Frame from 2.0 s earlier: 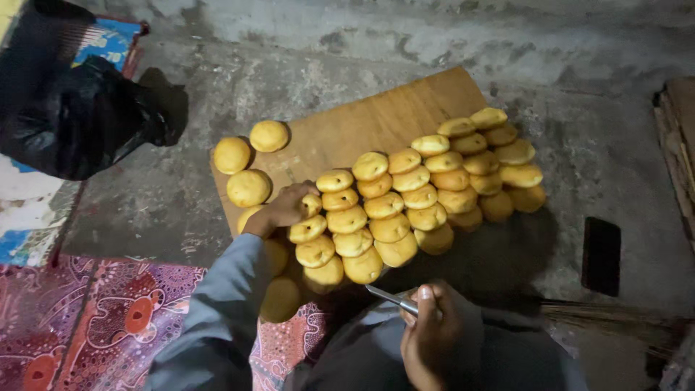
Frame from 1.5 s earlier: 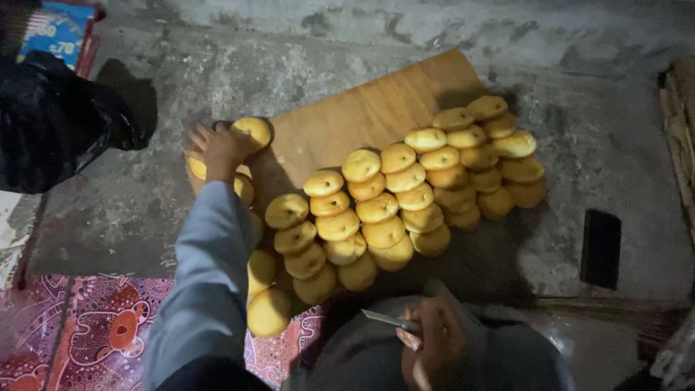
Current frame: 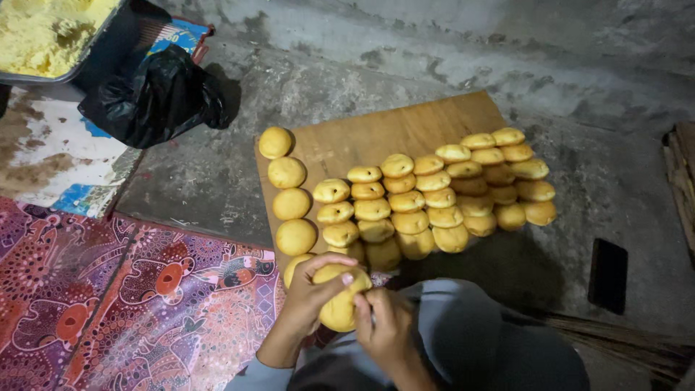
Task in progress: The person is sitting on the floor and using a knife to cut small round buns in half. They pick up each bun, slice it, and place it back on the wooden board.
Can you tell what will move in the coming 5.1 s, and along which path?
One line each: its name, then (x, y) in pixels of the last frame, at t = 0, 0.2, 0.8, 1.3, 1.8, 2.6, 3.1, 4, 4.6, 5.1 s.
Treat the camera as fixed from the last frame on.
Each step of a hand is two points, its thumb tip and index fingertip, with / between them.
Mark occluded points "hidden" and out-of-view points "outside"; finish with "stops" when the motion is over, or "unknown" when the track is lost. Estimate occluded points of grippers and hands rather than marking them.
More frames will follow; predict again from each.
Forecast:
small metal knife: (370, 308) (370, 307) (382, 303) (388, 307) (390, 304) (406, 282) (398, 269) (368, 286) (356, 301) (377, 305)
round golden bun: (341, 296) (348, 307) (348, 308) (350, 309) (356, 304) (332, 168) stops
round golden bun: (298, 272) (298, 272) (298, 272) (298, 272) (298, 272) (298, 272) (298, 272) (330, 244) (328, 273) (352, 287)
left hand: (351, 279)/(354, 264) (352, 277)/(356, 266) (356, 279)/(360, 271) (353, 274)/(357, 255) (350, 271)/(362, 261) (327, 185)/(336, 156) (290, 195)/(288, 190) (322, 243)/(313, 222) (334, 260)/(328, 240) (356, 265)/(357, 251)
right hand: (364, 298)/(371, 305) (377, 296)/(380, 308) (368, 284)/(368, 292) (375, 285)/(377, 298) (381, 278)/(383, 293) (437, 271)/(421, 282) (425, 262)/(413, 271) (381, 285)/(379, 281) (357, 296)/(361, 295) (376, 287)/(378, 295)

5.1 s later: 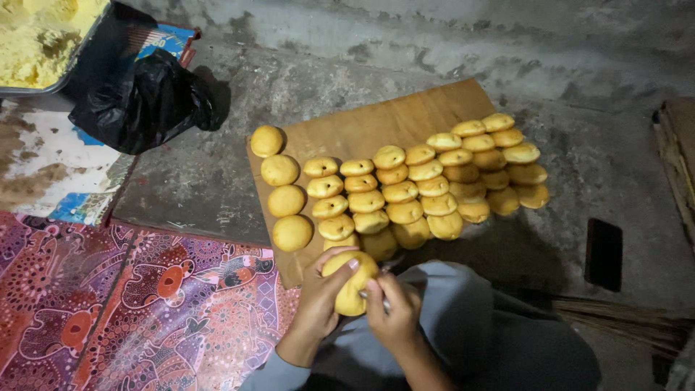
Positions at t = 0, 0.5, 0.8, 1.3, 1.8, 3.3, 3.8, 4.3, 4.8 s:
small metal knife: (376, 300) (388, 299) (391, 296) (399, 298) (387, 278) (364, 277) (363, 291) (374, 304) (393, 304)
round golden bun: (351, 282) (354, 295) (362, 293) (364, 294) (325, 275) hidden hidden (307, 271) (307, 271)
round golden bun: (292, 232) (292, 232) (292, 232) (292, 232) (292, 232) (320, 247) (325, 260) (348, 282) (361, 290)
left hand: (354, 261)/(354, 247) (362, 267)/(366, 254) (361, 271)/(365, 256) (356, 268)/(360, 252) (330, 303)/(331, 250) (311, 238)/(301, 230) (330, 253)/(320, 232) (352, 268)/(344, 246) (361, 282)/(351, 258)
right hand: (374, 281)/(376, 289) (380, 279)/(377, 287) (397, 278)/(395, 282) (387, 273)/(386, 281) (399, 262)/(396, 273) (368, 281)/(371, 274) (365, 291)/(373, 293) (377, 286)/(376, 296) (394, 283)/(391, 286)

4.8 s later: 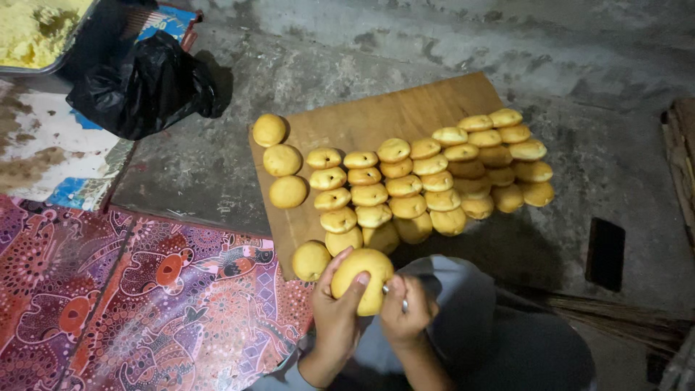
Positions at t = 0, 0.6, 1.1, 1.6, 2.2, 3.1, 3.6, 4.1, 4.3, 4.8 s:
small metal knife: (395, 296) (399, 300) (388, 291) (378, 284) (369, 273) (350, 249) (324, 243) (340, 236) (346, 233) (364, 225)
round golden bun: (363, 281) (362, 289) (354, 288) (348, 282) (308, 243) (308, 237) (304, 239) (300, 241) (300, 240) (307, 232)
left hand: (363, 273)/(353, 249) (353, 271)/(354, 253) (343, 267)/(343, 248) (362, 316)/(340, 250) (309, 259)/(315, 220) (314, 258)/(306, 227) (307, 259)/(306, 231) (309, 258)/(306, 232) (308, 258)/(306, 232) (291, 192)/(265, 183)
right hand: (397, 275)/(394, 278) (388, 273)/(387, 277) (372, 270)/(373, 276) (367, 261)/(368, 265) (384, 255)/(382, 261) (352, 250)/(356, 243) (325, 241)/(329, 240) (316, 246)/(320, 237) (313, 246)/(322, 238) (362, 221)/(369, 223)

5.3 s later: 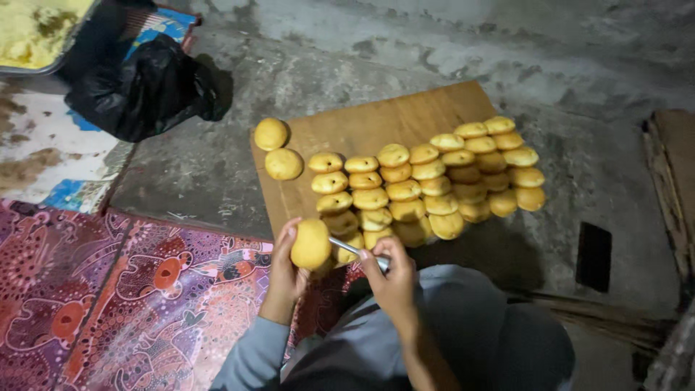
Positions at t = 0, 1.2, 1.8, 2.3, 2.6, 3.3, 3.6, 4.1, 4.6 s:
small metal knife: (358, 252) (365, 297) (382, 288) (368, 282) (363, 272) (371, 272) (353, 261) (372, 241) (352, 273)
round golden bun: (311, 243) (333, 291) (347, 282) (340, 286) (333, 273) (302, 218) stops
round golden bun: (283, 164) (283, 164) (283, 164) (283, 164) (283, 164) (283, 164) (291, 161) (332, 232) (312, 256)
left hand: (292, 229)/(300, 218) (334, 272)/(339, 262) (343, 261)/(348, 250) (334, 263)/(336, 249) (333, 295)/(328, 246) (281, 180)/(278, 175) (287, 166)/(261, 153) (314, 237)/(305, 207) (306, 245)/(307, 222)
right hand: (363, 251)/(374, 253) (364, 283)/(369, 289) (375, 261)/(374, 269) (361, 258)/(364, 268) (369, 253)/(371, 265) (387, 255)/(383, 262) (362, 254)/(365, 255) (380, 247)/(377, 243) (365, 269)/(366, 268)

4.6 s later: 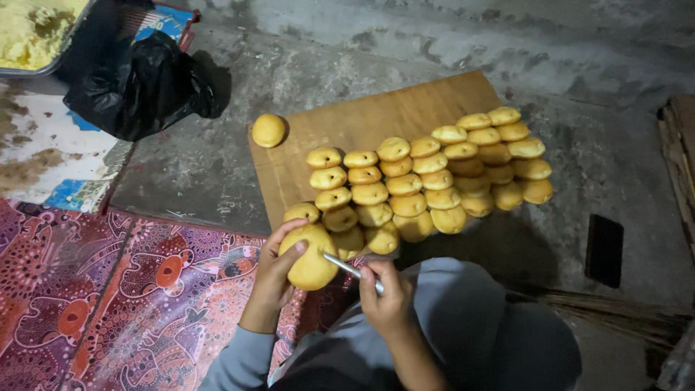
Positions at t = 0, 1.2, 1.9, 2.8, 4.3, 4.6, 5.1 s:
small metal knife: (353, 272) (364, 287) (363, 289) (365, 265) (360, 235) (351, 257) (351, 287)
round golden bun: (308, 256) (335, 290) (333, 286) (303, 225) hidden (299, 195) (299, 195)
round golden bun: (268, 130) (268, 130) (268, 130) (268, 130) (307, 202) (300, 240) (320, 275)
left hand: (306, 244)/(307, 221) (339, 257)/(345, 247) (326, 251)/(341, 251) (309, 243)/(309, 212) (287, 189)/(298, 178) (291, 229)/(293, 208) (329, 271)/(329, 245)
right hand: (366, 267)/(367, 266) (356, 264)/(362, 278) (360, 271)/(363, 281) (379, 249)/(376, 257) (364, 245)/(365, 238) (357, 263)/(360, 257) (340, 276)/(349, 279)

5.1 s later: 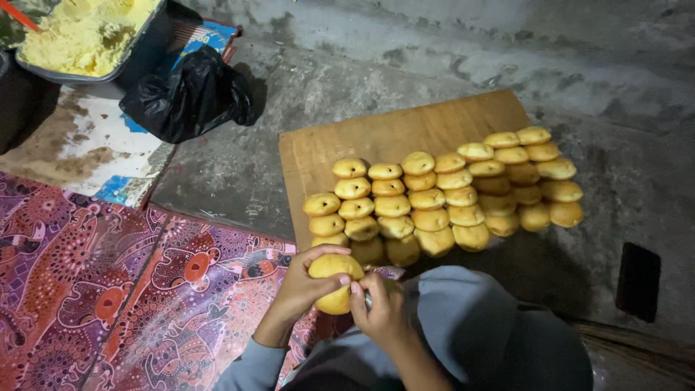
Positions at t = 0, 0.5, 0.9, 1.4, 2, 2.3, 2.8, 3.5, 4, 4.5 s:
small metal knife: (365, 296) (380, 301) (387, 295) (384, 296) (383, 292) (381, 292) (375, 290) (388, 272) (388, 273) (371, 268)
round golden bun: (336, 282) (350, 289) (349, 295) (349, 294) (346, 296) (349, 299) (350, 301) (292, 190) (309, 184) (310, 178)
left hand: (344, 279)/(346, 254) (355, 272)/(356, 256) (348, 274)/(350, 261) (350, 274)/(351, 261) (345, 271)/(350, 257) (346, 277)/(346, 261) (341, 281)/(345, 268) (294, 209)/(295, 178) (299, 184)/(309, 168) (297, 243)/(302, 248)
right hand: (354, 285)/(363, 289) (381, 283)/(385, 290) (376, 274)/(377, 281) (371, 276)/(372, 286) (366, 272)/(370, 286) (369, 268)/(371, 278) (362, 269)/(367, 280) (422, 255)/(411, 271) (410, 253)/(402, 269) (396, 250)/(388, 267)

